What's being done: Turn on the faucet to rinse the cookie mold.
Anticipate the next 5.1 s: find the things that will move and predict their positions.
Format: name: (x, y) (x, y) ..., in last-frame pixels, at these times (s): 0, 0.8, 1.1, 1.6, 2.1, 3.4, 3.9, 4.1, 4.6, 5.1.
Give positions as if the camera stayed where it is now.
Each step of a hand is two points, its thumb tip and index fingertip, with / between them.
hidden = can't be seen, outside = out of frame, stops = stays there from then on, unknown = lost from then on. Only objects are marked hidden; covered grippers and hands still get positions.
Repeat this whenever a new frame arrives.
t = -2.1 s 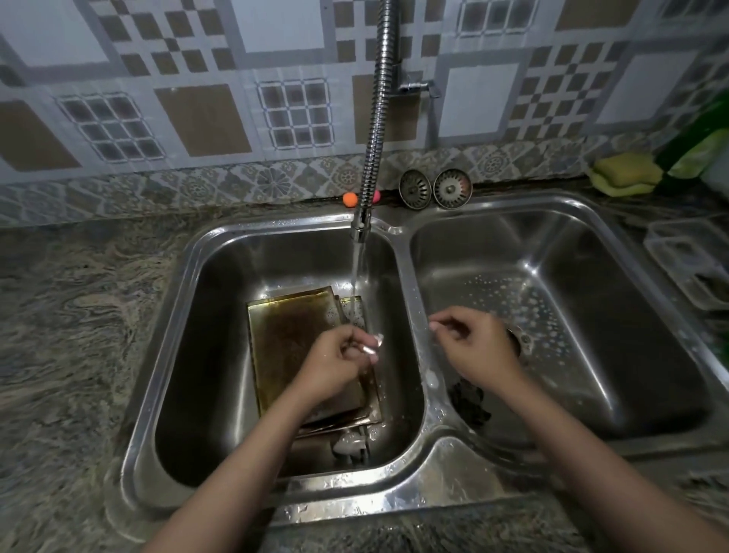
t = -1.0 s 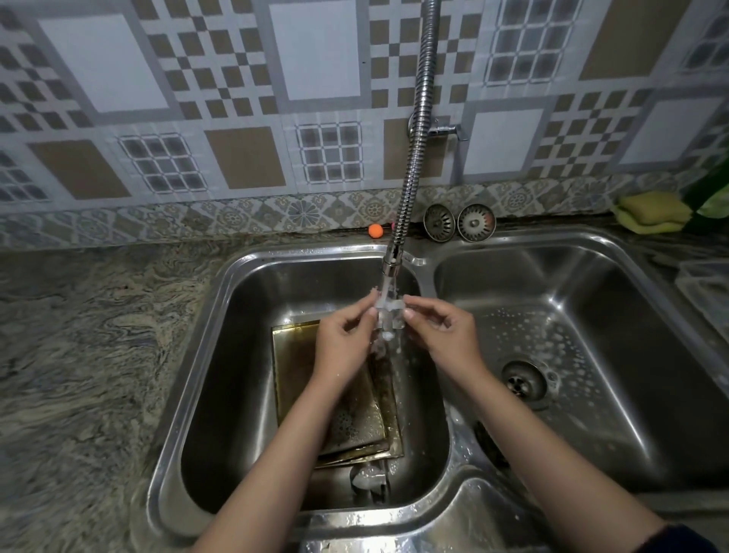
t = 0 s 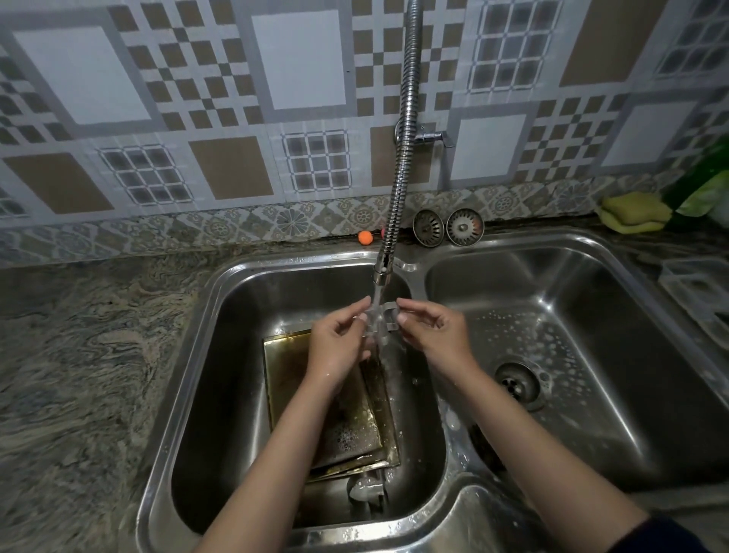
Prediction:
small angular metal cookie mold: (384, 318) (400, 321) (507, 386) (490, 427) hidden hidden hidden hidden hidden hidden
rounded metal cookie mold: (367, 488) (367, 488) (367, 488) (373, 487) (374, 402) (357, 339) (378, 334) (363, 331) (367, 325) (486, 396)
left hand: (365, 314)/(371, 297) (363, 337)/(365, 315) (380, 451)/(387, 457) (379, 476)/(388, 473) (363, 403)/(355, 387) (340, 332)/(339, 316) (361, 324)/(364, 309) (346, 326)/(347, 311) (349, 318)/(351, 304) (353, 388)/(352, 378)
right hand: (397, 319)/(396, 302) (414, 323)/(415, 306) (490, 371)/(495, 361) (499, 424)/(490, 416) (384, 395)/(375, 373) (371, 337)/(372, 320) (395, 327)/(395, 310) (381, 330)/(380, 313) (382, 326)/(384, 308) (500, 384)/(496, 372)

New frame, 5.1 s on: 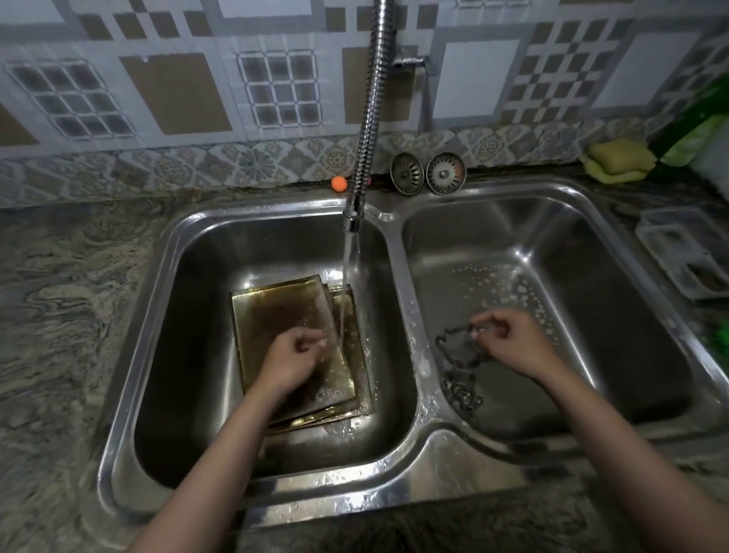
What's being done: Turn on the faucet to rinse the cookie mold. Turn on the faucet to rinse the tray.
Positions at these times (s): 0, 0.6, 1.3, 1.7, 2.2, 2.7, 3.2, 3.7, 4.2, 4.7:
rounded metal cookie mold: (459, 347) (459, 375) hidden hidden hidden hidden hidden hidden hidden hidden
stained golden baking tray: (290, 345) (290, 349) (295, 302) (362, 301) (336, 292) (345, 282) (320, 302) (257, 253) (366, 292) (367, 291)
left hand: (325, 341)/(325, 332) (258, 367)/(251, 350) (257, 292)/(261, 267) (298, 307)/(302, 287) (286, 300)/(288, 279) (289, 293)/(292, 275) (274, 324)/(279, 309) (253, 234)/(290, 225) (334, 306)/(326, 273) (324, 313)/(312, 282)
right hand: (474, 334)/(470, 324) (463, 354)/(458, 342) (336, 325)/(334, 290) (313, 316)/(314, 272) (340, 284)/(346, 244) (314, 277)/(313, 240) (367, 281)/(349, 267) (291, 300)/(280, 279) (356, 285)/(358, 256) (316, 302)/(305, 265)

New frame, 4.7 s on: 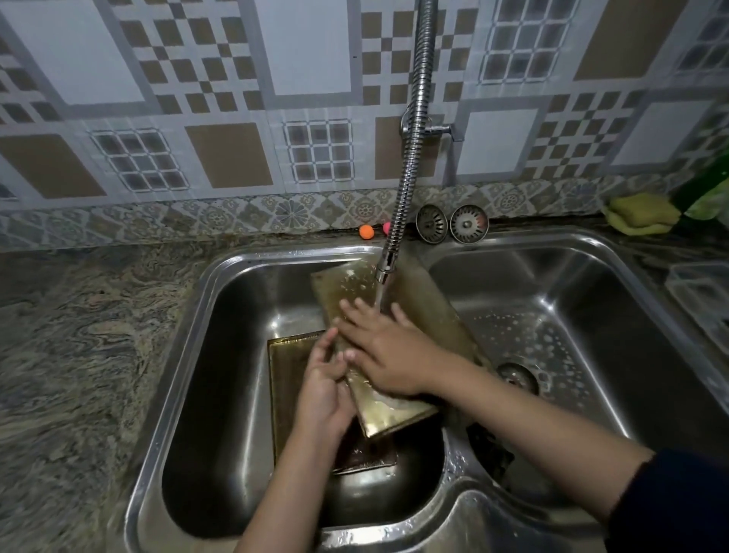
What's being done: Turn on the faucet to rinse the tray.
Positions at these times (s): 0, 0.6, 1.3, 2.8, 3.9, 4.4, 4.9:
stained golden baking tray: (399, 342) (316, 311) (377, 354) (494, 346) (501, 367) stops
stained golden baking tray: (312, 402) (312, 402) (312, 402) (328, 400) (354, 293) (369, 296) (371, 300)
left hand: (353, 360)/(342, 329) (296, 343)/(284, 319) (326, 350)/(327, 321) (286, 396)/(289, 383) (329, 304)/(324, 272) (348, 313)/(345, 280) (343, 307)/(341, 278)
right hand: (346, 348)/(336, 311) (365, 335)/(364, 289) (356, 351)/(346, 320) (461, 363)/(455, 325) (360, 321)/(351, 287) (372, 286)/(380, 250) (360, 299)/(362, 258)

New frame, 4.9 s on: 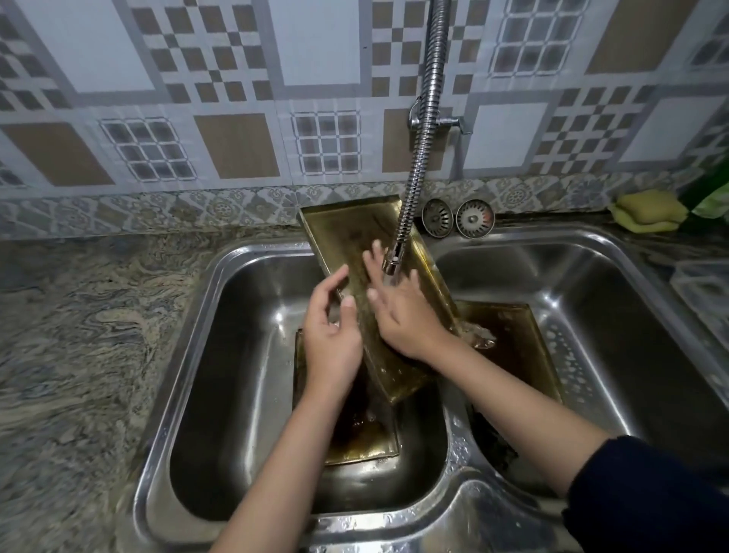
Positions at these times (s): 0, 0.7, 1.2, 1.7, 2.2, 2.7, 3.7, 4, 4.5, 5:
stained golden baking tray: (378, 291) (347, 328) (371, 355) (320, 307) (373, 329) (391, 329) (381, 310) (372, 308) (407, 322) (400, 342)
left hand: (351, 298)/(349, 268) (285, 333)/(288, 310) (328, 325)/(338, 319) (308, 283)/(306, 263) (322, 333)/(313, 303) (337, 349)/(324, 320) (356, 313)/(342, 282) (350, 314)/(337, 283) (373, 324)/(362, 294) (341, 337)/(335, 305)
right hand: (367, 290)/(369, 250) (408, 322)/(397, 305) (400, 332)/(379, 311) (348, 357)/(327, 341) (380, 340)/(375, 308) (383, 349)/(382, 302) (385, 289)/(387, 263) (392, 298)/(394, 271) (387, 289)/(389, 263) (356, 323)/(345, 285)

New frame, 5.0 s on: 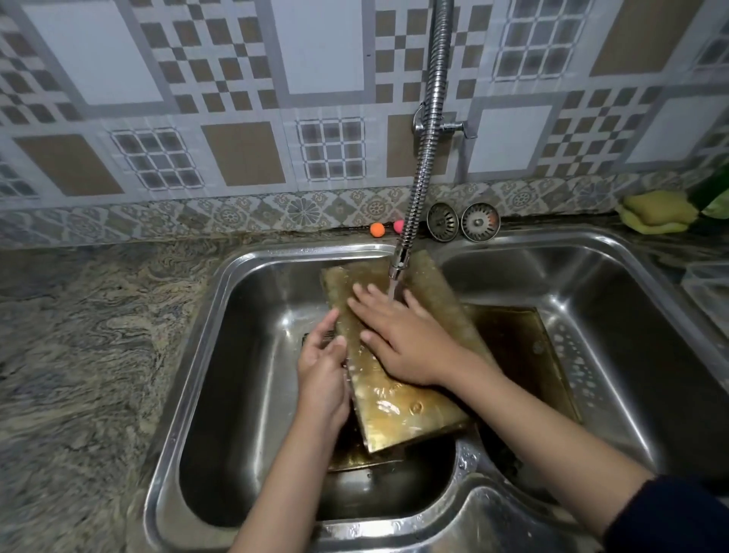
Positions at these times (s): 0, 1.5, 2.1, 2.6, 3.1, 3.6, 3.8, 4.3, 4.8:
stained golden baking tray: (407, 348) (505, 351) (519, 368) stops
stained golden baking tray: (350, 428) (354, 395) (360, 389) (365, 351) (376, 324) (371, 316) (365, 314) (431, 308) (419, 308)
left hand: (347, 342)/(341, 310) (317, 412)/(315, 400) (312, 378)/(315, 356) (310, 344)/(315, 321) (330, 326)/(327, 297) (324, 333)/(317, 303) (328, 317)/(318, 285) (386, 305)/(374, 266) (371, 310)/(357, 274)
right hand: (362, 328)/(351, 291) (469, 363)/(468, 329) (438, 363)/(432, 336) (372, 358)/(380, 315) (382, 333)/(384, 290) (375, 325)/(375, 284) (375, 325)/(376, 286) (383, 297)/(379, 262) (390, 302)/(382, 269)

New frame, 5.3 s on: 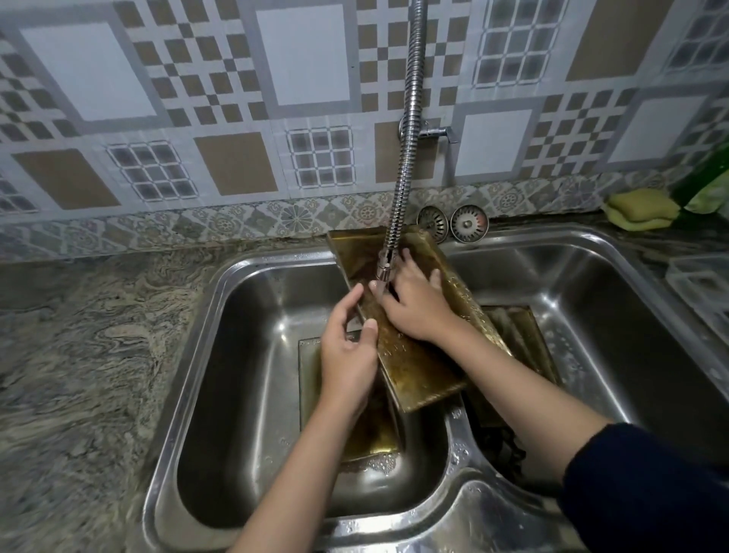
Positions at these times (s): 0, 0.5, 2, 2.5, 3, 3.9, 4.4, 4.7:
stained golden baking tray: (412, 316) (391, 314) (410, 332) (392, 339) (374, 308) (366, 343) (515, 263) (504, 312)
left hand: (370, 321)/(361, 284) (338, 321)/(330, 288) (360, 341)/(352, 314) (351, 341)/(343, 313) (344, 338)/(331, 300) (311, 359)/(306, 327) (328, 370)/(329, 360) (323, 405)/(325, 398)
right hand: (373, 281)/(377, 250) (355, 319)/(348, 286) (387, 316)/(395, 289) (374, 328)/(383, 299) (362, 289)/(367, 261) (412, 325)/(420, 281) (550, 263)/(573, 219) (496, 339)/(488, 298)

